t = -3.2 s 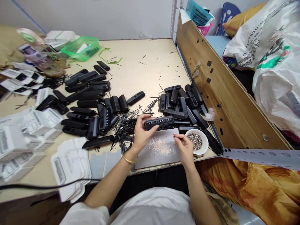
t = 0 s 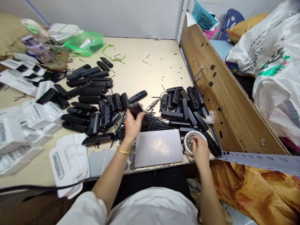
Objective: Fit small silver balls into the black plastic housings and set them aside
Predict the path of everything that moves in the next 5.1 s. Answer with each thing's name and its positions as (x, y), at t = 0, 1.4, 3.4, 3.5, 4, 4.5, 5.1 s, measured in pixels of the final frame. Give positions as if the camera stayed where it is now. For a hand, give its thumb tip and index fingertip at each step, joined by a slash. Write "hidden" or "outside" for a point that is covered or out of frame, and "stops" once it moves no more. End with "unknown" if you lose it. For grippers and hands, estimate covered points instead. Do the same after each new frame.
black plastic housing: (137, 113) (117, 108) stops
black plastic housing: (172, 115) (160, 134) (120, 104) (114, 100) (133, 84) stops
black plastic housing: (164, 103) (164, 103) (164, 103) (164, 103) (163, 104) (156, 133) (156, 135)
left hand: (144, 116)/(136, 110) (157, 128)/(159, 128) (126, 104)/(118, 100) (124, 99)/(109, 91) (164, 111)/(162, 104) (154, 127)/(154, 126) (152, 129)/(155, 128)
right hand: (193, 141)/(192, 140) (174, 143)/(173, 142) (192, 140)/(191, 142) (193, 140)/(191, 142) (192, 140)/(191, 140) (171, 140)/(170, 139) (169, 141)/(169, 140)

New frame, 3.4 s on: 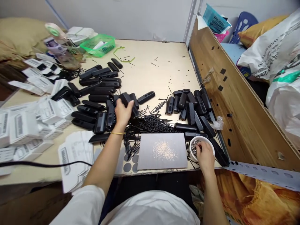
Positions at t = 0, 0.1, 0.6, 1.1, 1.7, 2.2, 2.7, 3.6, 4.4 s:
black plastic housing: (129, 104) (123, 99) (143, 84) stops
black plastic housing: (170, 105) (170, 105) (170, 106) (161, 135) (161, 137) (163, 139) (144, 106) (126, 91) (126, 91)
black plastic housing: (185, 128) (185, 128) (185, 128) (185, 128) (185, 128) (185, 128) (185, 128) (178, 128) (165, 136)
left hand: (134, 103)/(126, 100) (132, 98)/(118, 90) (171, 113)/(168, 106) (160, 129)/(160, 128) (158, 131)/(161, 130) (161, 132)/(161, 131) (143, 106)/(137, 104) (173, 133)/(175, 125) (169, 140)/(168, 131)
right hand: (198, 145)/(197, 147) (199, 145)/(197, 146) (199, 146)/(197, 145) (177, 144)/(176, 143) (175, 144)/(174, 144) (173, 148)/(175, 149) (197, 145)/(198, 145) (197, 147)/(196, 146) (182, 148)/(181, 148)

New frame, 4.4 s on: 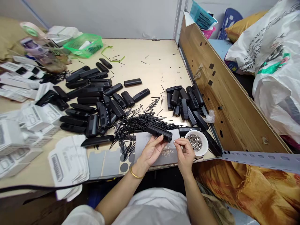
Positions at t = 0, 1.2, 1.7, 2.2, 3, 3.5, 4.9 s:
black plastic housing: (159, 133) (160, 134) (160, 132) (145, 115) (125, 92) stops
black plastic housing: (184, 109) (184, 109) (184, 109) (184, 109) (169, 120) (161, 136) hidden
right hand: (176, 142)/(175, 143) (176, 144)/(174, 147) (195, 143)/(192, 142) (190, 140)/(190, 142) (188, 141)/(186, 139) (177, 143)/(174, 142) (191, 142)/(189, 141)

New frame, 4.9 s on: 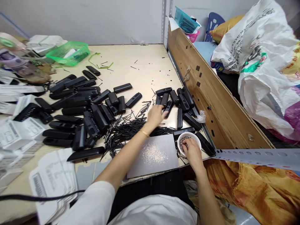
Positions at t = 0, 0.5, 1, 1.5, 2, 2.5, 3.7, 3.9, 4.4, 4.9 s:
black plastic housing: (158, 102) (158, 121) (152, 143) (151, 144) (119, 107) stops
black plastic housing: (168, 108) (168, 108) (168, 108) (168, 108) (168, 108) (154, 101) (152, 143) (151, 144) (153, 145) (147, 151)
left hand: (163, 111)/(160, 107) (153, 125)/(154, 118) (147, 133)/(150, 132) (146, 135)/(148, 135) (131, 111)/(123, 105) (155, 106)/(151, 105) (146, 137)/(150, 136) (145, 137)/(148, 135) (144, 138)/(147, 136) (159, 150)/(157, 141)
right hand: (184, 144)/(183, 143) (187, 142)/(185, 142) (171, 146)/(169, 146) (169, 147)/(168, 149) (185, 142)/(184, 142) (184, 142)/(183, 144) (169, 150)/(168, 151) (169, 150)/(167, 152) (169, 153)/(168, 153) (178, 149)/(176, 148)

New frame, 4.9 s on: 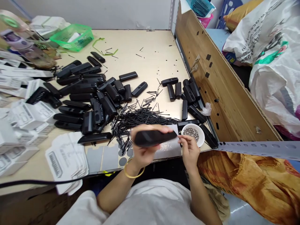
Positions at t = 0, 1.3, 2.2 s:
black plastic housing: (155, 137) (125, 111) (125, 111)
black plastic housing: (185, 109) (156, 124) (157, 131)
left hand: (165, 138)/(163, 130) (156, 120)/(153, 117) (151, 126)/(154, 124)
right hand: (182, 140)/(180, 139) (179, 137)/(179, 136) (173, 138)/(172, 139)

